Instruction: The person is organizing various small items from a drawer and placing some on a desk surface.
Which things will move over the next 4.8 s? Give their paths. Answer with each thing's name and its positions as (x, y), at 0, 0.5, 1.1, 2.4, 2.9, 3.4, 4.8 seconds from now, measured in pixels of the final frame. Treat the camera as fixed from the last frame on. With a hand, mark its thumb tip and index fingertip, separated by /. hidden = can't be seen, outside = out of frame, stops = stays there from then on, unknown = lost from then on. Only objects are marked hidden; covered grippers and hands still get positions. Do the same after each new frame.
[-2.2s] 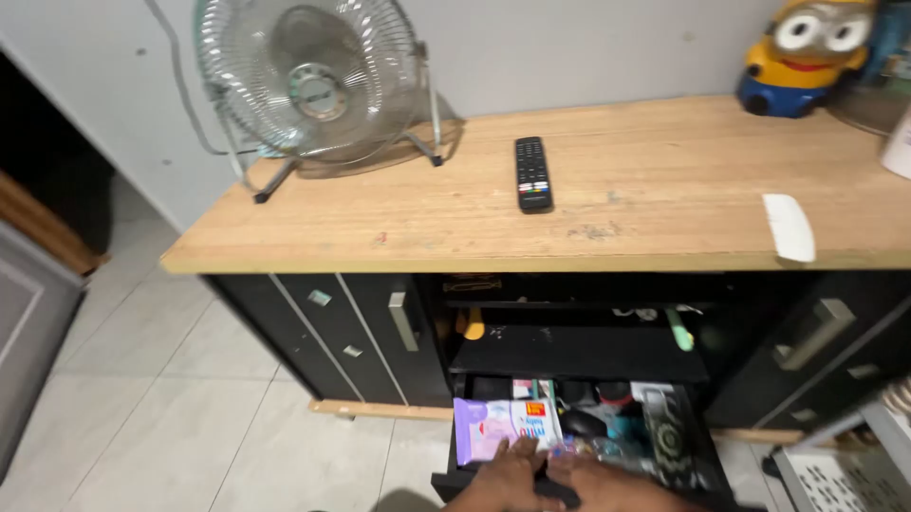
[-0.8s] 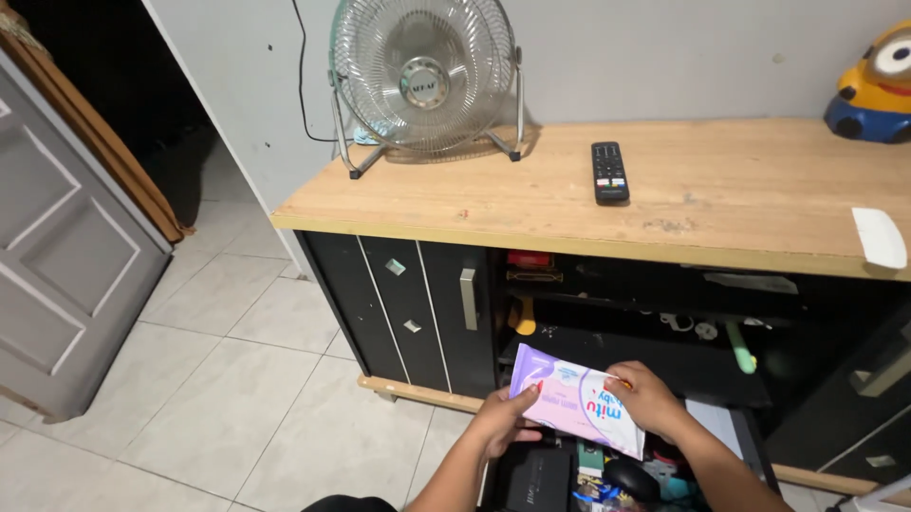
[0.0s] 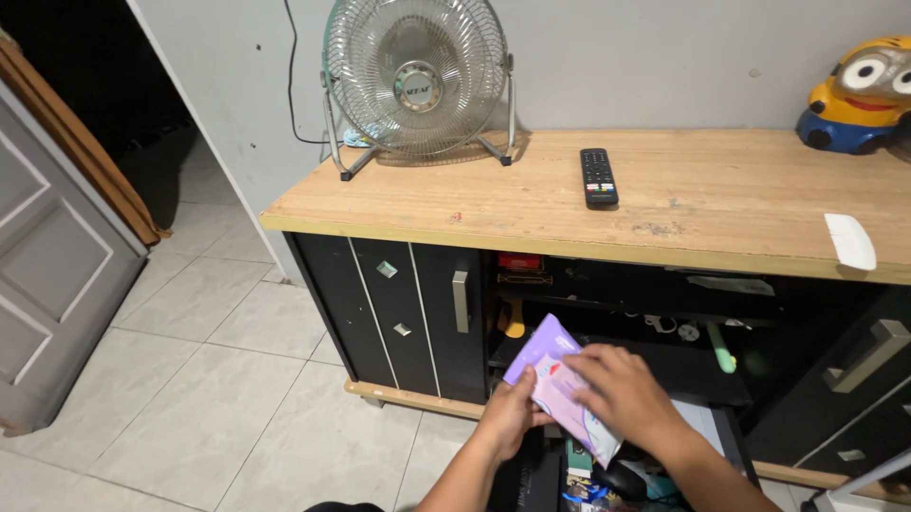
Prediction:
purple baby wipes pack: (564, 391) (582, 418) (596, 412) (611, 385) (602, 366) (595, 415) (620, 434)
left hand: (530, 365)/(550, 369) (551, 375)/(569, 387) (558, 342)/(578, 357) (608, 351)/(625, 369) unknown
right hand: (576, 397)/(566, 358) (580, 421)/(566, 369) (590, 384)/(594, 377) (629, 383)/(627, 379) (626, 387)/(625, 380) (624, 417)/(620, 411) (634, 456)/(625, 443)

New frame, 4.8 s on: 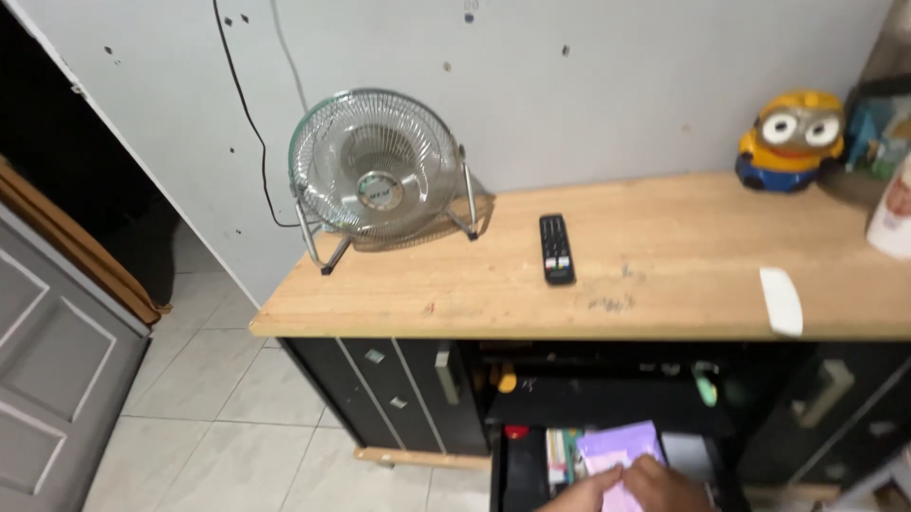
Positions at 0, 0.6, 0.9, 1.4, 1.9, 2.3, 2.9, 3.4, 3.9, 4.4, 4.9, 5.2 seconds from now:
purple baby wipes pack: (621, 464) (616, 486) (642, 494) (626, 506) (607, 483) (588, 449) (603, 459) (606, 460) (609, 462) (588, 403) (585, 367) (585, 367)
white wet wipe: hidden hidden hidden hidden hidden hidden hidden hidden (625, 442) (678, 399) (626, 442) (618, 450)
right hand: (631, 489)/(623, 476) (623, 484)/(616, 475) outside/(644, 498) (625, 507)/(615, 495) (620, 499)/(612, 493) (610, 508)/(598, 487) (608, 468)/(616, 471) (614, 464)/(619, 462) (647, 426)/(639, 424) (730, 392)/(720, 393) (660, 407)/(645, 409) (645, 417)/(637, 418)

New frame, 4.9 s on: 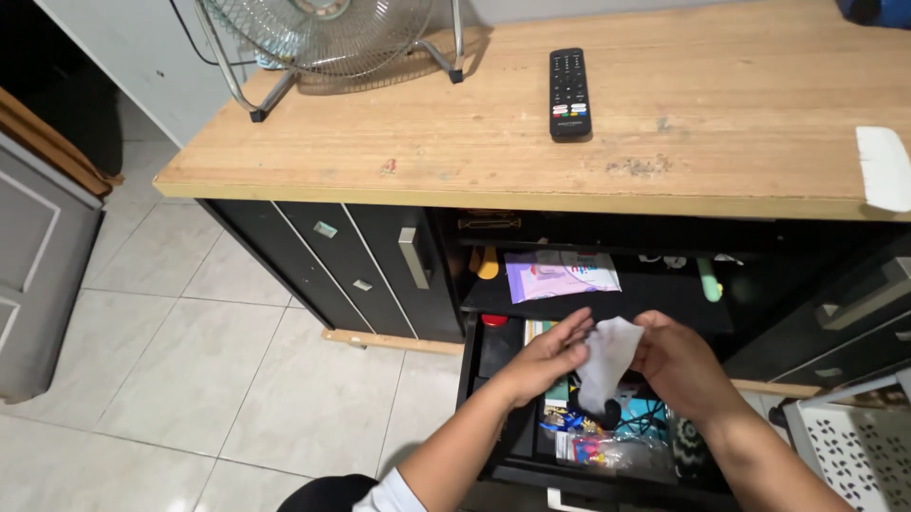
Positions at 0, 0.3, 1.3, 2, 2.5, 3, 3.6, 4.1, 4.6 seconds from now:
white wet wipe: (606, 361) (595, 369) (611, 359) (621, 358) (644, 360) (627, 378) (621, 381) (623, 363) (626, 367)
black Jims Honey box: hidden hidden (511, 415) (506, 416) (548, 330) (565, 295) (568, 301) (542, 251) (574, 272)
left hand: (581, 342)/(583, 314) (595, 354)/(593, 358) (506, 409)/(495, 375) (514, 406)/(494, 376) (504, 293)/(513, 313) (495, 277)/(515, 281) (522, 305)/(532, 294) (511, 251)/(515, 239) (537, 266)/(532, 254)
right hand: (652, 323)/(633, 326) (632, 334)/(622, 335) (646, 339)/(620, 339) (650, 335)/(629, 335) (654, 322)/(636, 327) (649, 327)/(618, 336) (617, 345)/(606, 336) (622, 326)/(608, 312) (621, 333)/(609, 320)

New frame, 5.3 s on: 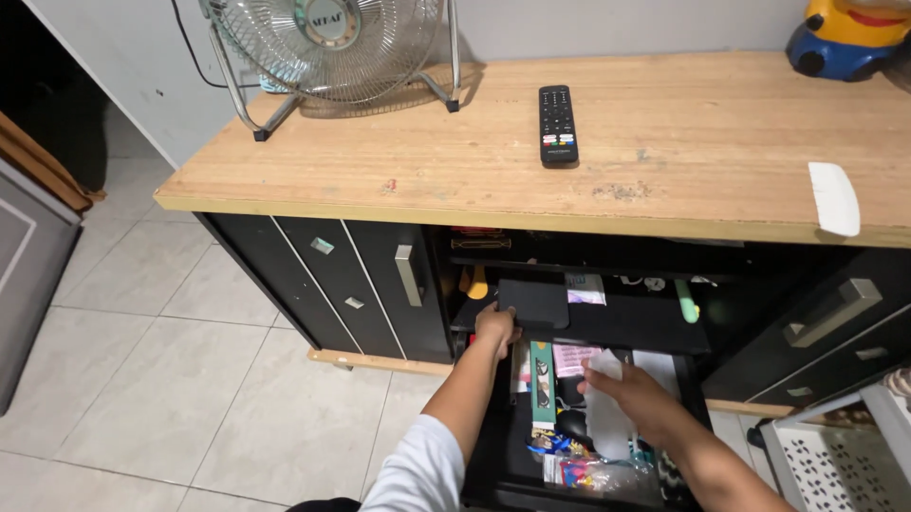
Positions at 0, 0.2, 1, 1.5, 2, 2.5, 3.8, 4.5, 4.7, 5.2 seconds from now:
white wet wipe: (606, 407) (610, 412) (608, 401) (600, 403) (591, 409) (590, 403) (601, 371) (610, 376) (609, 378) (618, 377)
small red container: (483, 338) (483, 338) (483, 338) (501, 341) (552, 290) (539, 239) (531, 240) stops
black leather wallet: hidden hidden hidden hidden hidden hidden (528, 365) (511, 305) stops
long green box: (542, 384) (542, 384) (542, 384) (542, 384) (542, 384) (542, 384) hidden (541, 365) (532, 367) (559, 383)
left hand: (514, 307)/(510, 303) (507, 309)/(497, 305) (517, 367)/(515, 375) (501, 353)/(490, 328) (560, 310)/(552, 266) (538, 271)/(535, 244) (521, 393)/(522, 385) (565, 395)/(519, 377) (549, 398)/(516, 380) (563, 438)/(529, 399)
right hand: (592, 372)/(585, 370) (590, 378)/(583, 378) (620, 360)/(598, 369) (609, 370)/(592, 376) (602, 372)/(589, 381) (603, 376)/(590, 378) (632, 342)/(616, 350) (637, 348)/(625, 360) (634, 347)/(621, 352) (643, 347)/(628, 357)

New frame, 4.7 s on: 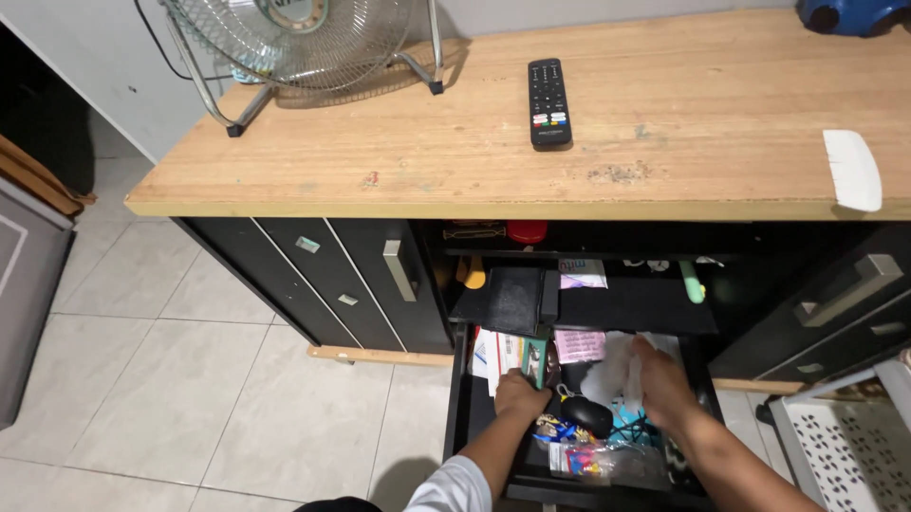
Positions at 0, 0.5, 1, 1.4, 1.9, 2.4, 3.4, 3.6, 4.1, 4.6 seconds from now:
white wet wipe: (613, 373) (623, 371) (635, 372) (644, 370) (649, 366) (653, 371) (651, 370) (650, 366) (657, 365) (672, 356)
long green box: (534, 361) (561, 379) (579, 292) (558, 294) (559, 296) (559, 296) (559, 296) (559, 296) hidden hidden
clear bag of colorful items: (604, 462) (604, 462) (604, 462) (604, 462) (621, 463) (610, 469) (557, 399) (557, 376) (556, 299) (574, 296)
left hand: (552, 394)/(517, 375) (566, 438)/(530, 397) (603, 314)/(560, 298) (606, 339)/(565, 295) (590, 482)/(586, 447) (580, 482)/(568, 448) (534, 421)/(538, 407) (541, 406)/(543, 390) (572, 306)/(563, 311) (580, 311)/(547, 280)
right hand: (639, 340)/(625, 345) (649, 339)/(633, 350) (664, 341)/(646, 350) (670, 340)/(652, 346) (678, 337)/(660, 344) (682, 337)/(661, 346) (672, 335)/(651, 343) (674, 332)/(654, 340) (685, 329)/(662, 337) (699, 321)/(674, 329)

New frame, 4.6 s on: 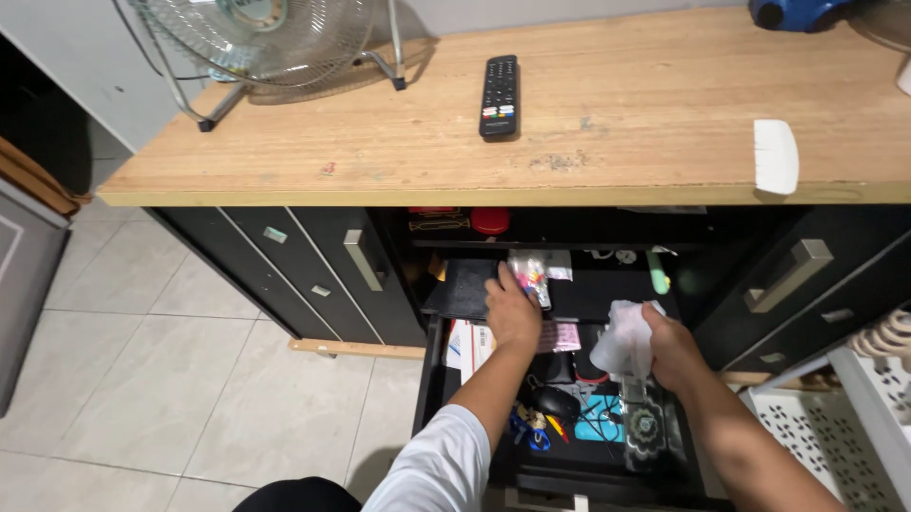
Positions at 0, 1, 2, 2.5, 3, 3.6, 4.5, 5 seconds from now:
white wet wipe: (625, 340) (680, 320) (678, 323) (671, 319) (664, 321) (643, 342) (629, 343) (643, 331)
flat packet with patterned front and white back: (643, 427) (622, 398) (611, 421) (599, 419) (562, 406) (577, 342) (472, 128) (468, 124)
left hand: (533, 295)/(502, 266) (609, 406)/(605, 398) (618, 377)/(590, 380) (595, 404)/(589, 401) (554, 400)/(552, 398) (548, 349)/(551, 340) (453, 119)/(437, 113) (606, 292)/(595, 281)
right hand: (649, 305)/(628, 314) (716, 287)/(694, 291) (713, 294)/(688, 298) (706, 292)/(681, 295) (692, 290)/(670, 294) (659, 302)/(640, 311) (641, 305)/(620, 318) (657, 301)/(639, 312)

